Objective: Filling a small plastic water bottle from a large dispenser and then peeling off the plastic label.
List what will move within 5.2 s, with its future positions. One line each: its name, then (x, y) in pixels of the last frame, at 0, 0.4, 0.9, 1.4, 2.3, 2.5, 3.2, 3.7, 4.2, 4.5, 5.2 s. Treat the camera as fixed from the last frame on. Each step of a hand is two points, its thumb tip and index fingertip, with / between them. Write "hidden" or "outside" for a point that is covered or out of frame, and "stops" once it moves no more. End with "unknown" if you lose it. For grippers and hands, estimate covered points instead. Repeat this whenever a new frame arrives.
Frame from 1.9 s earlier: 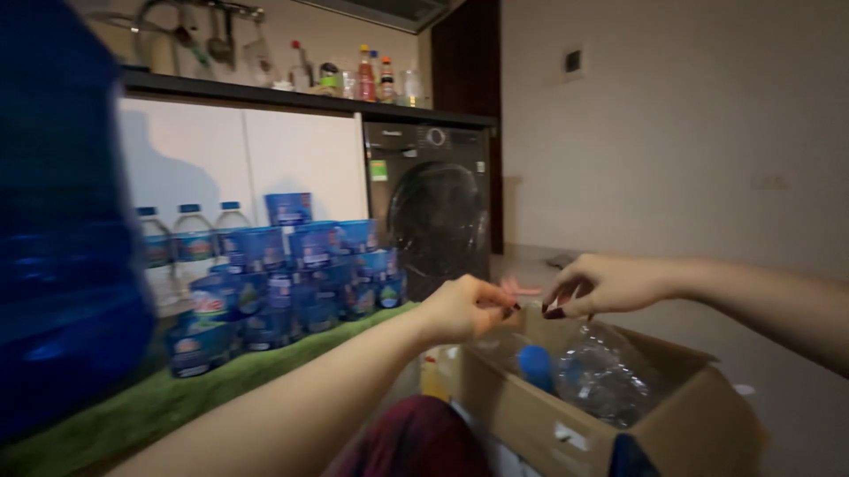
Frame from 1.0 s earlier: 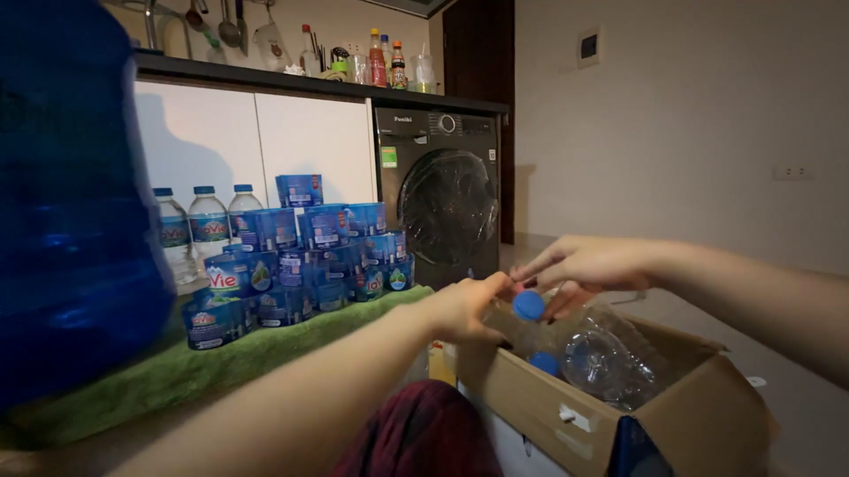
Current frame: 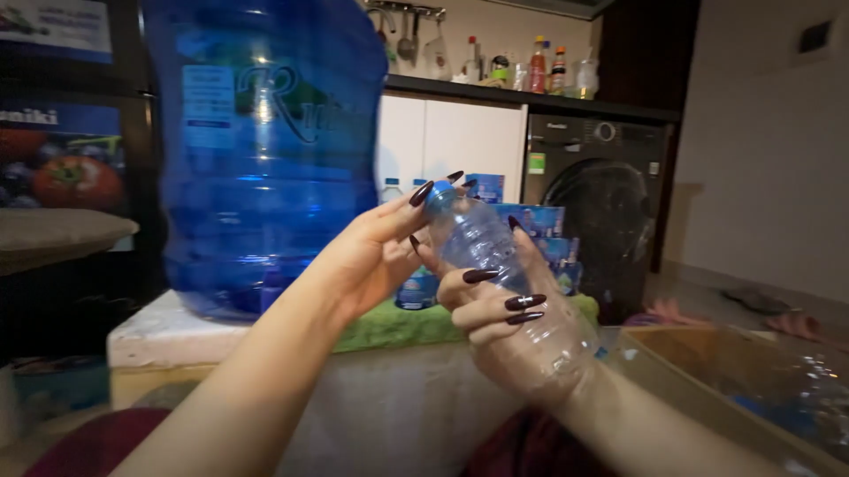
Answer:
small clear plastic bottle: (507, 291) (452, 273) (391, 287) (369, 299) (300, 433) (298, 411) (264, 425) (253, 415) (248, 404) stops
blue bottle cap: (439, 196) (396, 176) (353, 176) (338, 192) (138, 280) (164, 308) (137, 323) hidden hidden hidden (163, 327)
left hand: (424, 202)/(451, 191) (376, 183)/(394, 180) (330, 186)/(348, 184) (319, 200)/(333, 197) (157, 274)/(140, 266) (171, 310)/(161, 296) (155, 301)/(148, 272) (248, 285)/(263, 278) (263, 278)/(273, 276) (274, 281)/(283, 281) (273, 284)/(284, 285)
right hand: (516, 233)/(425, 252) (471, 215)/(384, 239) (421, 227)/(355, 243) (382, 256)/(350, 251) (324, 462)/(302, 438) (308, 434)/(292, 386) (263, 430)/(275, 384) (245, 413)/(270, 371) (243, 408)/(258, 375) (252, 408)/(257, 376) (246, 410)/(250, 385)

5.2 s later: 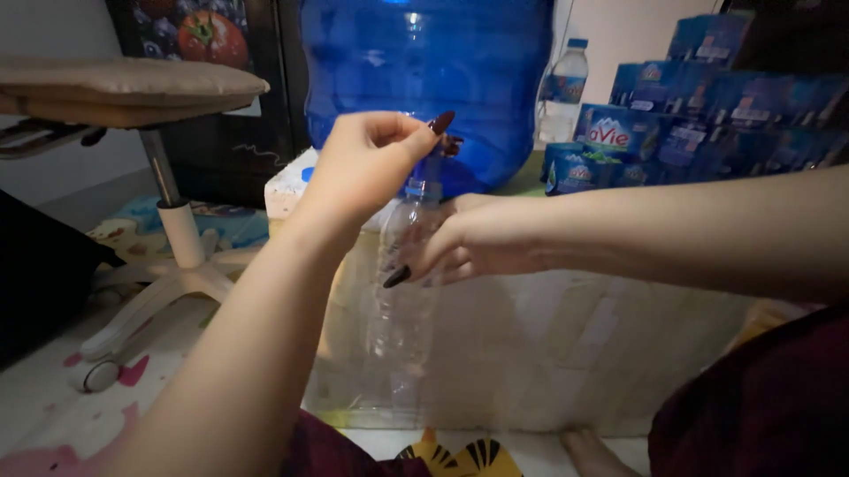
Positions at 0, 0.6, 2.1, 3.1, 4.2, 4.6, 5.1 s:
right hand: (401, 281)/(397, 255) (413, 283)/(419, 244) stops

